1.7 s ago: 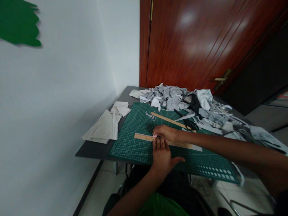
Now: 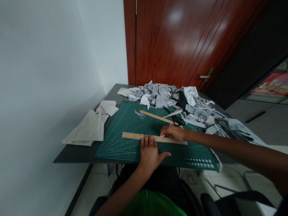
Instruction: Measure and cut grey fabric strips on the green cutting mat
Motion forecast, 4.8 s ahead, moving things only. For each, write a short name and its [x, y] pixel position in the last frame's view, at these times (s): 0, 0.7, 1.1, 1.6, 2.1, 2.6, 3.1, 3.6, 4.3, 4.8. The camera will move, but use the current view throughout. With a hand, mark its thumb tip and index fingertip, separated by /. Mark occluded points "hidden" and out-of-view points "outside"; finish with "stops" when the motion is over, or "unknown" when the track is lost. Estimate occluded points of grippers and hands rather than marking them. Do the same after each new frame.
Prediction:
pink tailor's chalk: [162, 136] [174, 137] [175, 137] [168, 136] [155, 135] [144, 133] [140, 133] [152, 134] [175, 133] [132, 130]
left hand: [170, 153]/[154, 138] [170, 153]/[155, 137] [171, 154]/[154, 138] [172, 156]/[154, 138] [173, 156]/[155, 137] [173, 156]/[154, 138] [172, 156]/[154, 137] [172, 155]/[155, 137] [174, 158]/[155, 138] [174, 158]/[155, 139]
right hand: [163, 136]/[161, 139] [174, 136]/[173, 140] [176, 137]/[175, 140] [168, 135]/[167, 138] [155, 134]/[154, 136] [145, 132]/[144, 134] [141, 132]/[139, 135] [153, 133]/[153, 138] [174, 132]/[172, 133] [130, 129]/[130, 132]

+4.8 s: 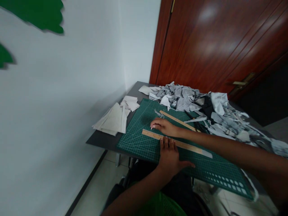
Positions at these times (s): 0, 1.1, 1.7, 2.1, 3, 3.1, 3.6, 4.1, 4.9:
pink tailor's chalk: [153, 127] [144, 129] [142, 131] [141, 131] [142, 130] [142, 130] [142, 129] [143, 128] [147, 124]
right hand: [152, 126]/[151, 129] [144, 128]/[142, 132] [141, 131]/[141, 134] [141, 131]/[141, 134] [143, 130]/[142, 133] [143, 129]/[142, 133] [144, 128]/[143, 132] [146, 127]/[142, 131] [149, 123]/[146, 127]

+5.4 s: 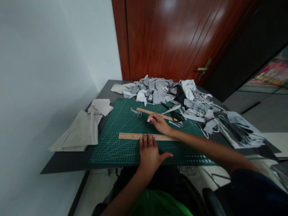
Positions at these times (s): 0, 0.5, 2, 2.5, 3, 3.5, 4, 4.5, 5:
pink tailor's chalk: [149, 119] [180, 115] hidden hidden hidden hidden hidden hidden hidden
wooden ruler: [148, 137] [150, 136] [151, 136] [148, 134] [184, 106] [183, 111] stops
grey fabric strip: [152, 135] [152, 135] [152, 135] [153, 136] [157, 140] [152, 137] [134, 126] [132, 127] [131, 128]
left hand: [173, 154]/[153, 137] [170, 155]/[154, 136] [152, 138]/[156, 137] [159, 140]/[161, 133] [159, 140]/[160, 136] [173, 146]/[169, 138] [153, 120]/[155, 115] [155, 119]/[152, 120] [153, 121]/[151, 121]
right hand: [149, 117]/[149, 120] [179, 114]/[178, 115] [168, 123]/[167, 122] [161, 133]/[161, 133] [190, 111]/[187, 113] [173, 116]/[170, 113] [174, 115]/[172, 114] [173, 116]/[173, 111] [168, 119]/[169, 114]

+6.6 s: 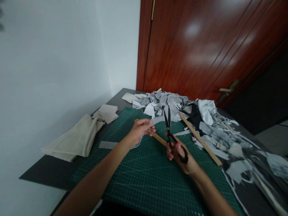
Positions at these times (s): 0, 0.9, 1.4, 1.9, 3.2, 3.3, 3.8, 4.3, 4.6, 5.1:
grey fabric strip: [136, 143] [134, 147] [134, 146] [134, 147] [134, 147] [133, 149] [142, 152] [161, 139] [153, 125] [154, 126]
black scissors: [170, 133] [152, 143] [151, 143] [150, 143] [155, 140] [165, 136] [183, 133] [202, 128] [188, 130] [179, 134]
left hand: [155, 122]/[153, 126] [155, 122]/[153, 128] [154, 123]/[152, 129] [154, 123]/[151, 129] [155, 124]/[153, 129] [160, 127]/[159, 133] [166, 136]/[167, 152] [159, 152]/[156, 154] [155, 123]/[157, 126] [156, 125]/[158, 124]
right hand: [176, 143]/[165, 137] [163, 153]/[156, 142] [164, 153]/[156, 142] [163, 153]/[156, 142] [164, 150]/[160, 138] [167, 146]/[166, 134] [174, 138]/[178, 128] [190, 130]/[194, 127] [181, 134]/[181, 129] [167, 141]/[173, 131]

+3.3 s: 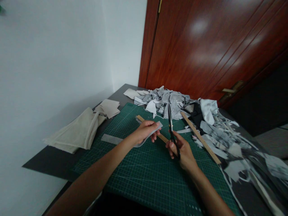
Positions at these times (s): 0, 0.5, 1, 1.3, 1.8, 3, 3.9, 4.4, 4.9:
grey fabric strip: [135, 144] [143, 147] [162, 136] [155, 122] [156, 122] [147, 123] [139, 122] stops
black scissors: [171, 130] [185, 127] [204, 123] [191, 124] [178, 129] [174, 129] [161, 137] stops
left hand: [161, 123]/[160, 130] [168, 132]/[167, 148] [160, 148]/[156, 150] [157, 120]/[159, 123] [158, 121]/[160, 120] [162, 123]/[157, 124] [153, 115]/[148, 118] stops
right hand: [168, 142]/[167, 131] [175, 135]/[180, 126] [192, 128]/[195, 125] [182, 132]/[183, 127] [168, 137]/[174, 128] [169, 140]/[169, 128] [161, 151]/[156, 136] [158, 153]/[154, 138] [159, 151]/[154, 138]

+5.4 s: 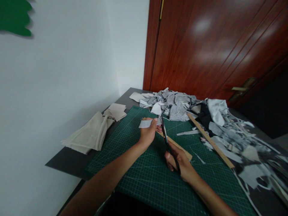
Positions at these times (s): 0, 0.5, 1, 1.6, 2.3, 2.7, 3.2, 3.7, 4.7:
grey fabric strip: [145, 124] [145, 124] [145, 124] [145, 124] [158, 127] [161, 126] [151, 116] [148, 116] [148, 116]
black scissors: [166, 139] [166, 139] [166, 139] [168, 138] [187, 128] [186, 130] [164, 140] [160, 143] [160, 143]
left hand: [158, 117]/[155, 121] [159, 117]/[155, 122] [158, 117]/[155, 122] [159, 118]/[156, 122] [170, 130]/[172, 129] [170, 128]/[169, 131] [153, 111]/[152, 118] [150, 109]/[149, 116] [151, 110]/[149, 116]
right hand: [165, 152]/[159, 140] [165, 153]/[160, 140] [164, 153]/[160, 140] [166, 149]/[164, 139] [176, 139]/[181, 131] [176, 140]/[181, 130] [167, 159]/[161, 144] [162, 163]/[156, 145] [159, 164]/[156, 146]

